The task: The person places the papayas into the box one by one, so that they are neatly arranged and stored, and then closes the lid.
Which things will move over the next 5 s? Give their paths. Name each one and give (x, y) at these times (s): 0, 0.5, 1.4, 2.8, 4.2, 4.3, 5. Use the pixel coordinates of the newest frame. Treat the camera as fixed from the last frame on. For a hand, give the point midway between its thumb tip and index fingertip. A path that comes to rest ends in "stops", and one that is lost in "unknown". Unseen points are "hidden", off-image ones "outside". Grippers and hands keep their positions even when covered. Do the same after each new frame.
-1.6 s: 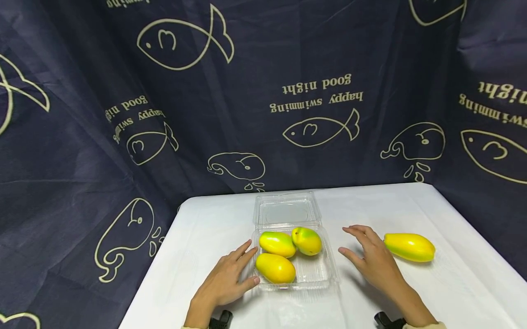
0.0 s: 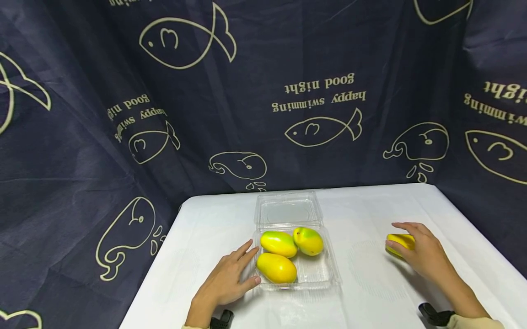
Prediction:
yellow-green papaya: (403, 246) (405, 242) (408, 240) (383, 238) (334, 240) (328, 242) (305, 257)
right hand: (393, 235) (397, 237) (404, 239) (382, 235) (331, 239) (325, 241) (302, 258)

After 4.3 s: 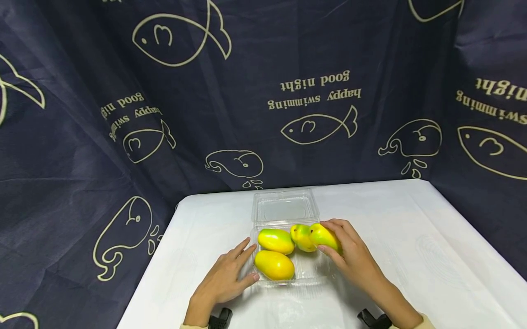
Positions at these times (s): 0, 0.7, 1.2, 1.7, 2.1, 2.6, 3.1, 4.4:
yellow-green papaya: (324, 239) (302, 254) (300, 261) (302, 263) (302, 263) (303, 263) stops
right hand: (322, 237) (300, 255) (297, 262) (299, 265) (299, 265) (299, 262) (306, 242) (316, 216)

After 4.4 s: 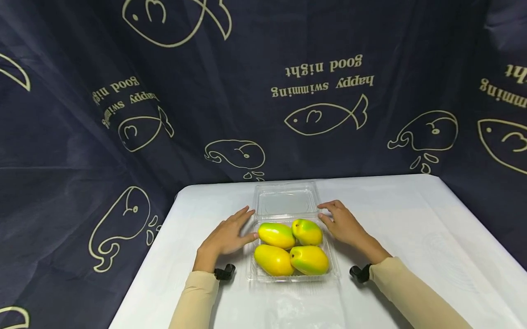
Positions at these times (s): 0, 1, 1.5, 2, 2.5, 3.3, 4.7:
left hand: (257, 223) (253, 220) (253, 220) (253, 220) (252, 220) (252, 224) (254, 233)
right hand: (320, 212) (320, 207) (319, 206) (320, 206) (320, 206) (322, 212) (331, 226)

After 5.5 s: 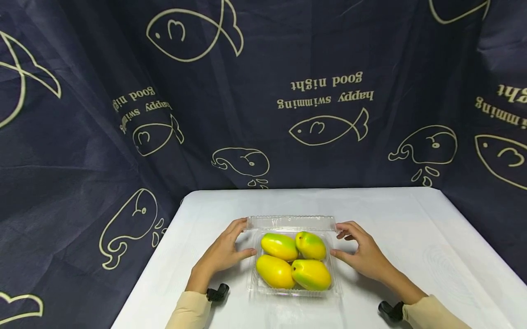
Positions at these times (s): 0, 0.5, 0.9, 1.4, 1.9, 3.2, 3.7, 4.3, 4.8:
clear plastic clamshell box lid: (291, 223) (291, 227) (292, 235) (292, 246) (293, 253) stops
left hand: (255, 240) (252, 244) (251, 250) (249, 260) (249, 261) (251, 270) stops
right hand: (333, 241) (334, 246) (335, 251) (339, 265) (340, 265) (334, 276) stops

